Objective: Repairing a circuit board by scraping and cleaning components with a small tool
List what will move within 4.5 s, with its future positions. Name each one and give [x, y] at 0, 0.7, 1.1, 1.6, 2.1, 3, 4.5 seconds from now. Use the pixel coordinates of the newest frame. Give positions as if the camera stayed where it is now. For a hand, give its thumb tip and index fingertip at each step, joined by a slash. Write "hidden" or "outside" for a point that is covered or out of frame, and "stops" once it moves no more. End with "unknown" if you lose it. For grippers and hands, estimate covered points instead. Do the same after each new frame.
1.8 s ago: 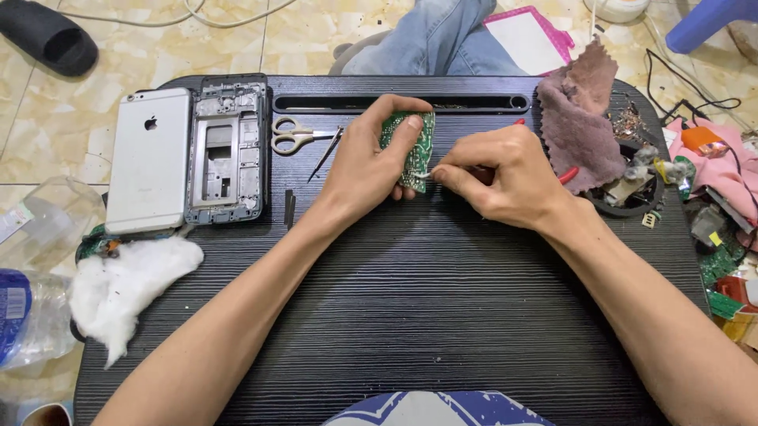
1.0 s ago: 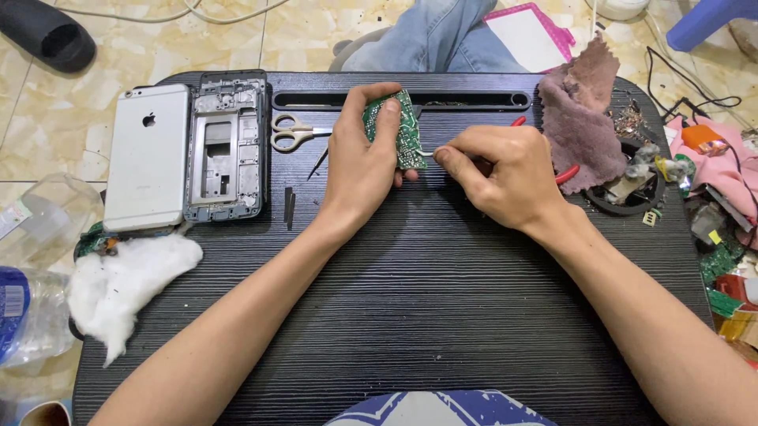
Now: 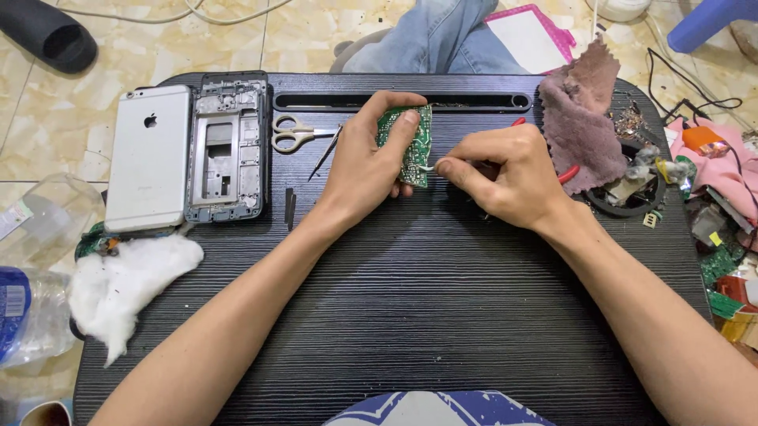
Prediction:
green circuit board: [411, 143] [414, 157] [408, 147] [403, 136] [399, 130] [402, 125] [403, 122]
metal tweezers: [445, 167] [441, 180] [439, 169] [438, 156] [440, 154] [450, 148] [453, 148]
left hand: [408, 117]/[425, 103] [420, 129]/[440, 117] [402, 119]/[424, 108] [391, 108]/[410, 96] [390, 105]/[401, 88] [391, 123]/[391, 94] [405, 119]/[394, 95]
right hand: [441, 161]/[444, 177] [437, 175]/[443, 184] [435, 164]/[439, 178] [434, 150]/[437, 169] [437, 148]/[438, 159] [439, 141]/[449, 150] [435, 140]/[451, 149]

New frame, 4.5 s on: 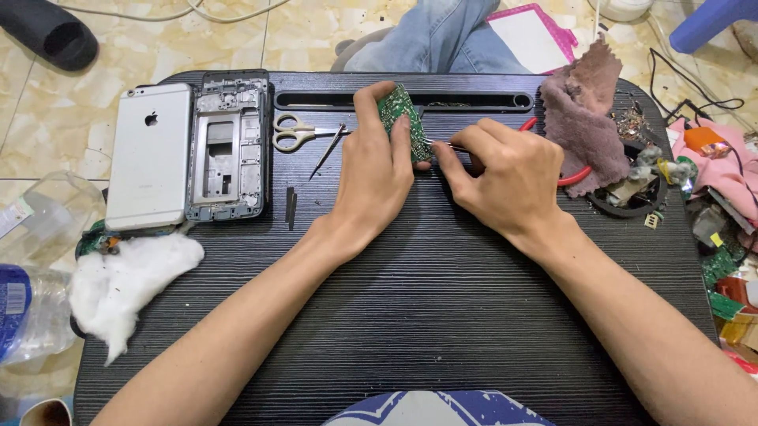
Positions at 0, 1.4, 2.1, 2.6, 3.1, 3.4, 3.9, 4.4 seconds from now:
green circuit board: [405, 121] [406, 121] [400, 119] [395, 113] [401, 120] [405, 122] [410, 128] [416, 136]
metal tweezers: [455, 147] [453, 146] [471, 133] [454, 133] [451, 138] [448, 151] [445, 156] [440, 162]
left hand: [407, 118]/[396, 94] [405, 117]/[395, 94] [395, 112]/[389, 91] [389, 103]/[387, 77] [397, 104]/[392, 78] [402, 104]/[400, 80] [408, 105]/[417, 86] [398, 108]/[423, 96]
right hand: [437, 139]/[452, 148] [436, 138]/[454, 151] [450, 122]/[464, 129] [447, 130]/[450, 130] [445, 132]/[440, 133] [444, 146]/[444, 151] [442, 151]/[437, 156] [437, 158]/[432, 164]

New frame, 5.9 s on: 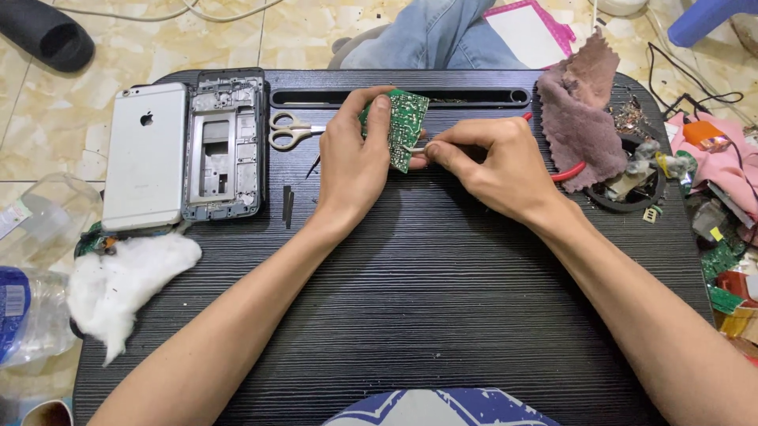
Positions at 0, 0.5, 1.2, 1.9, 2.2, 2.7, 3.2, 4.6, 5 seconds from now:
metal tweezers: [434, 149] [431, 157] [431, 157] [430, 148] [439, 129] [436, 137] [436, 134] [434, 136] [433, 141]
left hand: [376, 97]/[389, 89] [392, 101]/[413, 90] [390, 100]/[411, 92] [367, 99]/[389, 89] [375, 100]/[399, 88] [370, 99]/[393, 85] [382, 95]/[397, 89] [378, 97]/[401, 89] [387, 97]/[413, 97]
right hand: [431, 144]/[423, 150] [427, 155]/[423, 163] [426, 153]/[423, 161] [427, 144]/[422, 154] [438, 124]/[428, 136] [436, 133]/[428, 141] [433, 133]/[429, 141] [434, 135]/[425, 142] [431, 139]/[423, 147]

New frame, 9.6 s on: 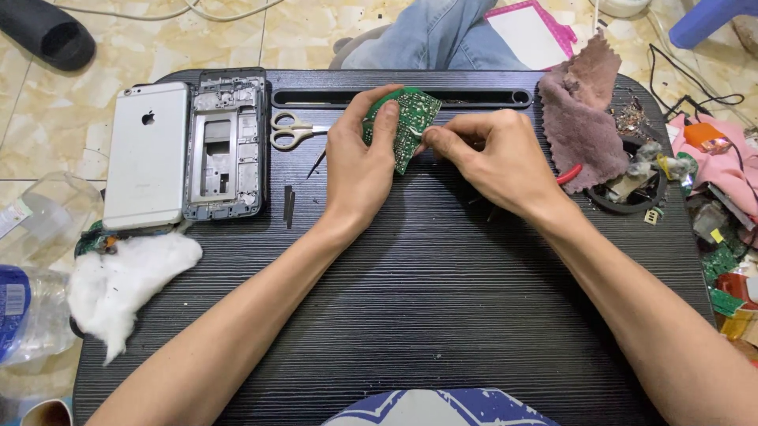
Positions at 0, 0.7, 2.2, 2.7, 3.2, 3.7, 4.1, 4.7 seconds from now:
left hand: [392, 104]/[402, 84] [395, 101]/[404, 85] [375, 98]/[390, 83] [381, 101]/[398, 92] [381, 104]/[399, 95] [379, 103]/[397, 96] [373, 104]/[395, 91] [369, 103]/[387, 91]

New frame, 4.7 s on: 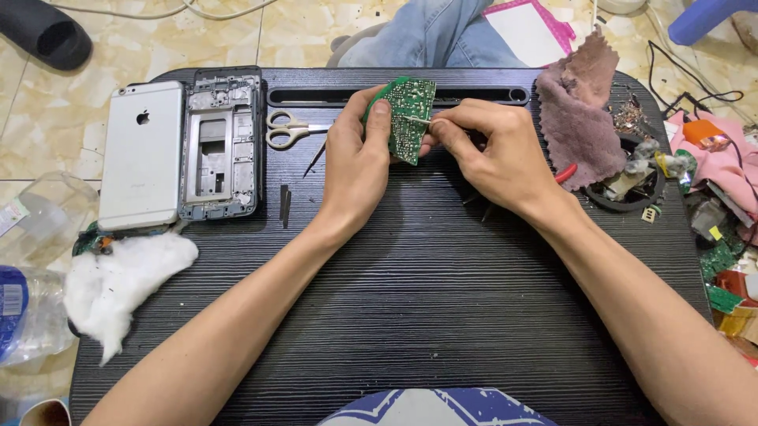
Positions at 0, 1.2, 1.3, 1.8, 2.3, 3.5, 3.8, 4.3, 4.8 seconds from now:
green circuit board: [405, 116] [402, 115] [402, 114] [395, 113] [397, 117] [395, 119] [391, 118] [391, 114] [388, 102]
metal tweezers: [439, 124] [446, 114] [446, 113] [446, 127] [443, 131] [439, 135] [430, 132] [453, 113] [476, 92]
left hand: [366, 102]/[384, 89] [383, 104]/[390, 80] [389, 107]/[389, 79] [374, 98]/[385, 79] [376, 96]/[391, 81] [365, 99]/[383, 81] [354, 101]/[371, 82] [362, 99]/[375, 81] [394, 103]/[396, 92]
right hand: [432, 122]/[422, 134] [437, 110]/[431, 114] [437, 109]/[432, 113] [437, 123]/[434, 134] [431, 129]/[431, 130] [425, 129]/[420, 136] [424, 128]/[422, 133] [439, 113]/[443, 113] [471, 92]/[469, 97]

